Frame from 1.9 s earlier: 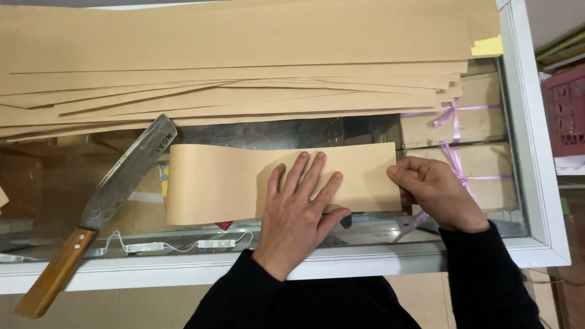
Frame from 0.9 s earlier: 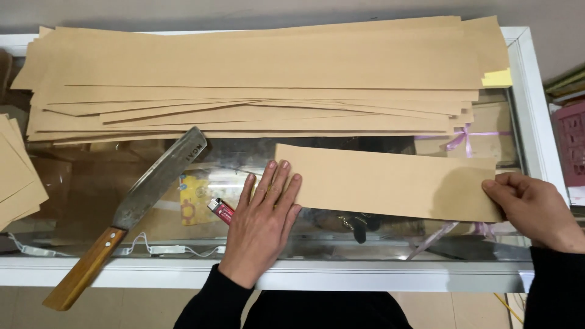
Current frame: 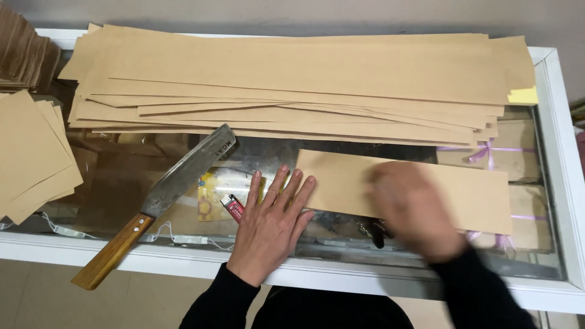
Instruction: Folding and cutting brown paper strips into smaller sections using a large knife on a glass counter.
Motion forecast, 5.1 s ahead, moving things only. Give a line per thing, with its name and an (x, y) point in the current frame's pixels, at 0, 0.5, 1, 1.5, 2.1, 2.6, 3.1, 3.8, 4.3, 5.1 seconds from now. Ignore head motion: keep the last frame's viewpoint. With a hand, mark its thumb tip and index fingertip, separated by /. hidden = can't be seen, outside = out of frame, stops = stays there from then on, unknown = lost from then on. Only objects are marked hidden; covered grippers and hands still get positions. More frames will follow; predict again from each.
large knife with wooden handle: (160, 201) (160, 201) (160, 201) (160, 201) (160, 201) (160, 201) (160, 201) (160, 201) (160, 201) (172, 201)
red lighter: (233, 208) (245, 215) (266, 190) (292, 161) (294, 139) (287, 195) (259, 209) hidden hidden (258, 224)
brown paper strip: (402, 191) (402, 190) (402, 191) (402, 188) (403, 188) (402, 190) (401, 193) (378, 217) (372, 222) (396, 202)
left hand: (313, 213)/(315, 178) (256, 205)/(225, 180) (274, 200)/(264, 190) (291, 168)/(293, 162) (294, 148)/(291, 144) (286, 204)/(289, 194) (261, 214)/(248, 187) (306, 191)/(284, 160) (299, 192)/(290, 209) (174, 230)/(148, 202)
right hand: (371, 191)/(369, 183) (318, 199)/(313, 176) (314, 204)/(308, 186) (304, 207)/(304, 185) (306, 201)/(304, 185) (306, 202)/(304, 183) (362, 202)/(373, 148) (369, 194)/(383, 196) (359, 211)/(362, 222) (391, 177)/(398, 190)

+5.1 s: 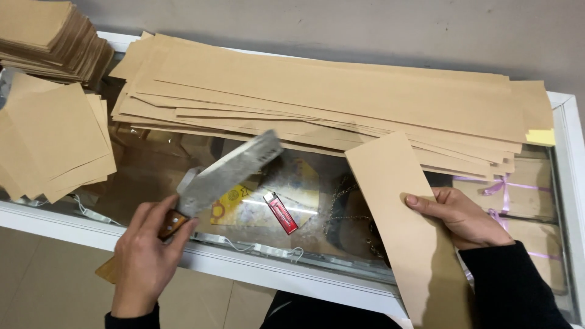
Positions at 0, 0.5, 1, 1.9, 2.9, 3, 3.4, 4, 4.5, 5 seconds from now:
large knife with wooden handle: (197, 198) (260, 203) (266, 202) (309, 196) (283, 203) (297, 203) (311, 200) (316, 198) (307, 205) (287, 206)
brown paper strip: (409, 224) (420, 224) (412, 224) (418, 234) (427, 239) (418, 238) (405, 243) (393, 243) (409, 247) (414, 255)
left hand: (196, 225)/(175, 196) (254, 227)/(239, 197) (263, 227)/(247, 196) (308, 219)/(296, 188) (280, 226)/(265, 194) (295, 227)/(282, 196) (304, 223)/(294, 192) (316, 221)/(305, 188) (298, 227)/(287, 196) (281, 228)/(268, 195)
right hand: (407, 200)/(412, 212) (420, 199)/(422, 206) (412, 200)/(402, 206) (410, 213)/(408, 227) (418, 217)/(457, 231) (410, 218)/(405, 230) (399, 226)/(391, 232) (387, 230)/(408, 243) (406, 234)/(405, 241) (414, 242)/(405, 249)

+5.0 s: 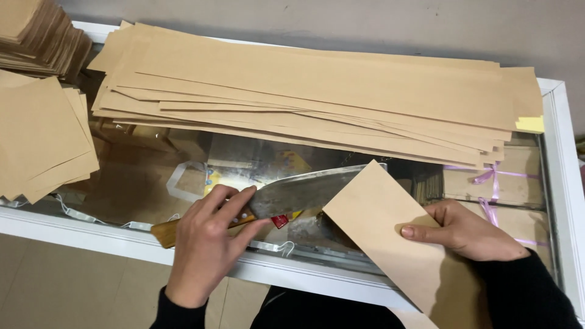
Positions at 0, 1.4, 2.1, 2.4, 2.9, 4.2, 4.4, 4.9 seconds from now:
large knife with wooden handle: (272, 201) (186, 164) (181, 166) stops
brown paper strip: (402, 247) (371, 180) (345, 197) (286, 182) (302, 201) (328, 203) stops
brown paper strip: hidden (345, 205) (375, 209) (393, 211) stops
left hand: (268, 223)/(253, 190) (194, 182)/(161, 164) (273, 202)/(263, 176) (207, 171)/(212, 189) (239, 205)/(236, 176) (288, 215)/(288, 180) stops
right hand: (402, 233)/(393, 241) (386, 156)/(379, 148) (340, 160)/(337, 162) (350, 190)/(345, 184) (364, 203)/(374, 222) stops

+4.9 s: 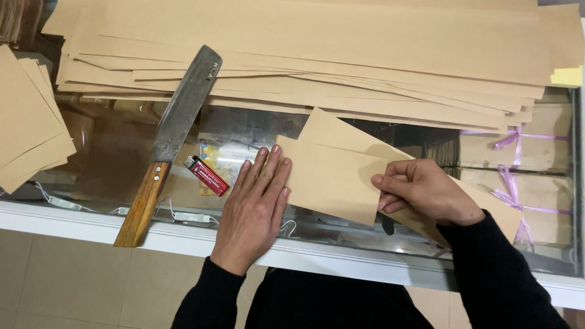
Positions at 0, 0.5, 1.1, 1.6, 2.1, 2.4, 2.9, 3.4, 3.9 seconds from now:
red lighter: (207, 175) (207, 175) (207, 175) (207, 175) (194, 177) (221, 168) (257, 167) (253, 125) (257, 173)
brown paper strip: (329, 181) (328, 181) (329, 180) (320, 178) (311, 175) stops
left hand: (287, 192)/(288, 156) (286, 192)/(288, 157) (287, 191)/(290, 161) (301, 200)/(288, 161) (212, 174)/(183, 161) (226, 179)/(214, 159) (264, 173)/(264, 165) (258, 134)/(255, 129) (261, 182)/(264, 175)
right hand: (372, 179)/(385, 193) (371, 178)/(384, 193) (373, 180)/(377, 193) (304, 194)/(304, 169) (297, 196)/(297, 173) (296, 196)/(296, 175) (284, 208)/(284, 179) stops

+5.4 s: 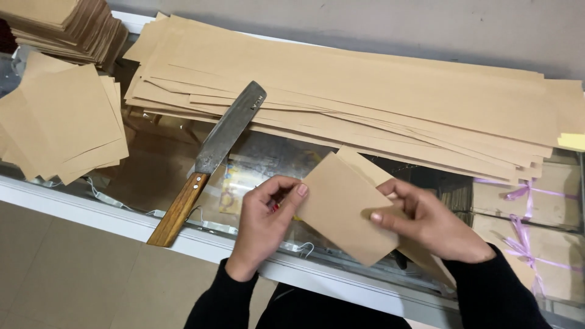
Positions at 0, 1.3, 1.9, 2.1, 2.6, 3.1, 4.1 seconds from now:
large knife with wooden handle: (210, 159) (236, 170) (273, 191) (271, 189) (270, 189) (271, 192) (326, 190)
brown paper strip: (347, 208) (403, 194) (417, 190) (419, 191) (420, 190) (417, 193) (382, 206)
left hand: (304, 191)/(305, 186) (233, 203)/(207, 171) (261, 217)/(244, 191) (260, 215)/(242, 192) (258, 218)/(240, 193) (260, 218)/(242, 193) (325, 211)/(307, 182)
right hand: (369, 221)/(364, 206) (413, 196)/(404, 203) (428, 195)/(416, 201) (429, 195)/(420, 200) (429, 196)/(419, 200) (427, 197)/(415, 202) (388, 214)/(382, 220)

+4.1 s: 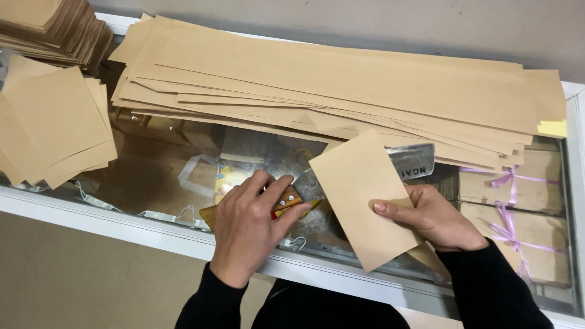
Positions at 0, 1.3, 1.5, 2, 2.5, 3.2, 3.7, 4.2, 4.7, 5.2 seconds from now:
large knife with wooden handle: (311, 186) (297, 191) (274, 195) (309, 194) (300, 193) (284, 195) (294, 190) (311, 189) (257, 177) (203, 155)
brown paper strip: (367, 199) (389, 207) (404, 205) (371, 213) (380, 213) (391, 217) (382, 222) (373, 228) (375, 230) (364, 188)
left hand: (310, 207)/(291, 179) (285, 218)/(270, 187) (264, 220)/(249, 190) (300, 216)/(284, 185) (294, 218)/(276, 188) (274, 220)/(258, 191) (282, 216)/(266, 185) (302, 214)/(285, 183) (252, 205)/(233, 177) (205, 182)/(186, 167)
right hand: (373, 207)/(368, 213) (398, 216)/(390, 222) (409, 212)/(406, 224) (380, 220)/(378, 229) (389, 219)/(383, 225) (398, 223)/(393, 230) (392, 229)/(387, 235) (384, 234)/(378, 236) (384, 235)/(391, 245) (372, 193)/(358, 200)

